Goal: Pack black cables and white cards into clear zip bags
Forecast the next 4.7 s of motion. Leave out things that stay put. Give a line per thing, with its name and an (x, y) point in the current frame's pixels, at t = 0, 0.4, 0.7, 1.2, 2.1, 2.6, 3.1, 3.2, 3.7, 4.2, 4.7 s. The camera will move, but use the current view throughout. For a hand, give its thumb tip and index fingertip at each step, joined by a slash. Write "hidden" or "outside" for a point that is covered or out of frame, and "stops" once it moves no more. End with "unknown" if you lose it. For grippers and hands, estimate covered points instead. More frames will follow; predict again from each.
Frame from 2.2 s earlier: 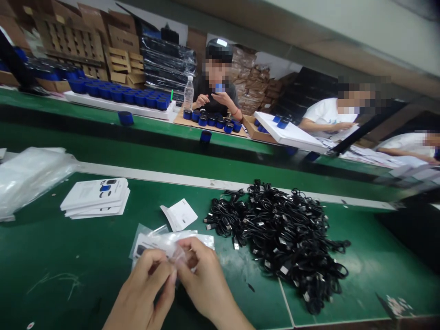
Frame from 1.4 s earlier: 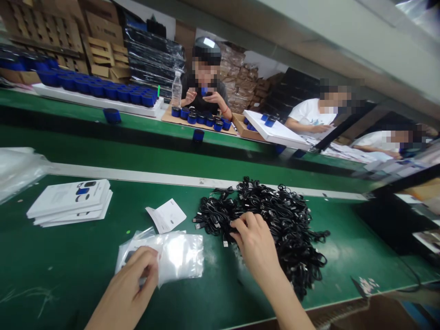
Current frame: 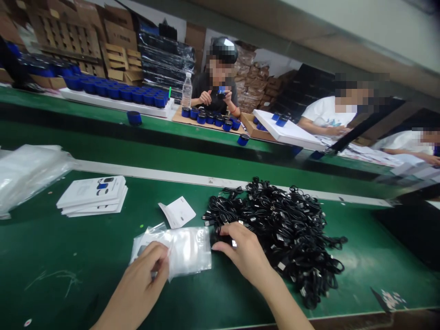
clear zip bag with card inside: (153, 249) (152, 249) (154, 250) (161, 251) (167, 257) (169, 278) (171, 286) (175, 289) (177, 287) (178, 291) (178, 306)
coiled black cable: (221, 238) (172, 273) (177, 264) (175, 263) (169, 256) (166, 275) (165, 277) (167, 282) (172, 271) (170, 284) (169, 306)
left hand: (169, 257)/(165, 273) (165, 259)/(168, 267) (165, 270)/(170, 265) (166, 274)/(172, 277) (170, 278)/(180, 285) (178, 278)/(175, 265) (183, 266)/(176, 275) (179, 257)/(177, 266) (186, 274)/(185, 274) (181, 272)/(182, 280) (180, 289)/(186, 273)
right hand: (218, 240)/(219, 237) (181, 269)/(175, 291) (181, 261)/(174, 269) (185, 285)/(168, 281) (182, 272)/(179, 276) (180, 268)/(190, 280) (185, 275)/(188, 278) (187, 267)/(188, 274) (197, 262)/(191, 254) (193, 263)/(187, 267) (188, 279)/(190, 287)

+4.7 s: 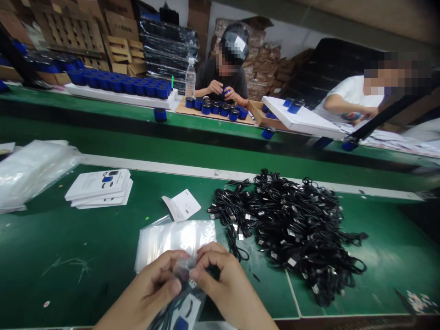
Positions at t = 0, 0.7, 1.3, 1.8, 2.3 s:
clear zip bag with card inside: (182, 298) (175, 298) (174, 287) (182, 272) (183, 276)
coiled black cable: (173, 298) (172, 292) (167, 290) (178, 277) (181, 281)
left hand: (184, 281)/(191, 265) (183, 294)/(183, 270) (170, 256)/(173, 265) (171, 252)/(169, 264) (174, 259)/(181, 270)
right hand: (192, 272)/(195, 281) (189, 280)/(194, 290) (201, 258)/(200, 268) (201, 258)/(199, 263) (185, 272)/(188, 253)

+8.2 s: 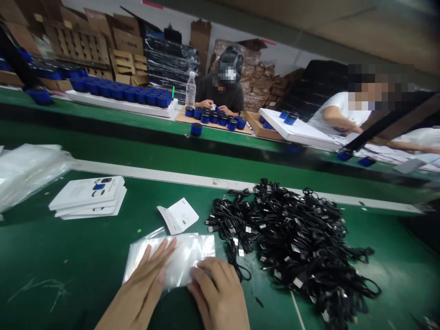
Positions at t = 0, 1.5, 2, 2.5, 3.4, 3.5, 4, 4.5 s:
clear zip bag: (172, 261) (154, 275) (153, 278) (153, 281) (143, 274) stops
white printed card: (179, 216) (179, 216) (179, 216) (179, 216) (172, 213) (174, 213) (185, 213) (177, 204)
right hand: (193, 277)/(190, 271) (171, 303)/(163, 313) (169, 307)/outside (170, 293)/(171, 303) (168, 206)/(171, 214) (170, 206)/(171, 216) (187, 209)/(199, 224) (193, 199)/(195, 211)

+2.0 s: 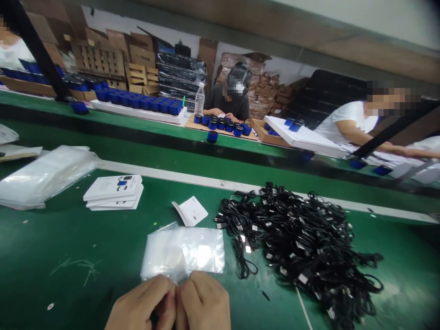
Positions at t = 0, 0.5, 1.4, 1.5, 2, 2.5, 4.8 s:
coiled black cable: (244, 259) (244, 259) hidden hidden hidden hidden (246, 251)
clear zip bag: (170, 263) (171, 265) (162, 259) (162, 259) (164, 256) (163, 257) hidden
white printed card: (191, 212) (191, 212) (185, 209) (187, 209) (197, 209) (189, 201) hidden
white folded leaflet: hidden hidden hidden (180, 214) (181, 211) (200, 208) (200, 208)
right hand: (185, 288)/(181, 310) (186, 277)/(187, 286) (182, 202)/(185, 209) (184, 202)/(185, 211) (199, 205)/(210, 218) (204, 197)/(207, 207) (250, 253)/(235, 243)

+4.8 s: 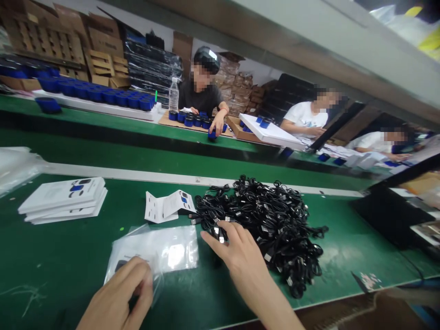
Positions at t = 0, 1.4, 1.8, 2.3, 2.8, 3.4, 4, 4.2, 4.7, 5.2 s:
coiled black cable: (220, 242) (148, 273) (156, 275) (139, 300) (137, 301) (148, 305) (153, 314) (156, 312) (158, 307) (148, 314)
clear zip bag: hidden (138, 270) (154, 275) (143, 305) (149, 302) (155, 302) (160, 312) (163, 308) (162, 308) (155, 312)
white printed card: hidden (141, 276) (153, 283) (142, 313) (140, 316) (157, 309) (165, 318) (168, 313) (164, 320) (157, 318)
right hand: (221, 244)/(207, 236) (175, 290)/(161, 288) (165, 279)/(168, 280) (165, 303)/(161, 278) (185, 283)/(182, 297) (174, 280)/(177, 295) (180, 275)/(186, 297) (177, 275)/(178, 294) (168, 281)/(166, 285) (173, 286)/(169, 301)

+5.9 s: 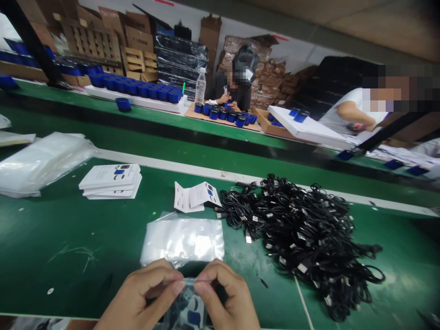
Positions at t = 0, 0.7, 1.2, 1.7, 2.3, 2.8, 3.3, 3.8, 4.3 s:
clear zip bag: hidden hidden (180, 240) (181, 240) (187, 243) (180, 258) (172, 278) (175, 278) (180, 277)
left hand: (184, 280)/(185, 293) (181, 284)/(182, 303) unknown
right hand: (200, 283)/(196, 293) (189, 289)/(192, 301) (192, 257)/(190, 238) (200, 257)/(188, 256) (195, 265)/(190, 254) (199, 258)/(193, 284) (174, 285)/(185, 302) (167, 300)/(193, 310) (184, 289)/(191, 305)

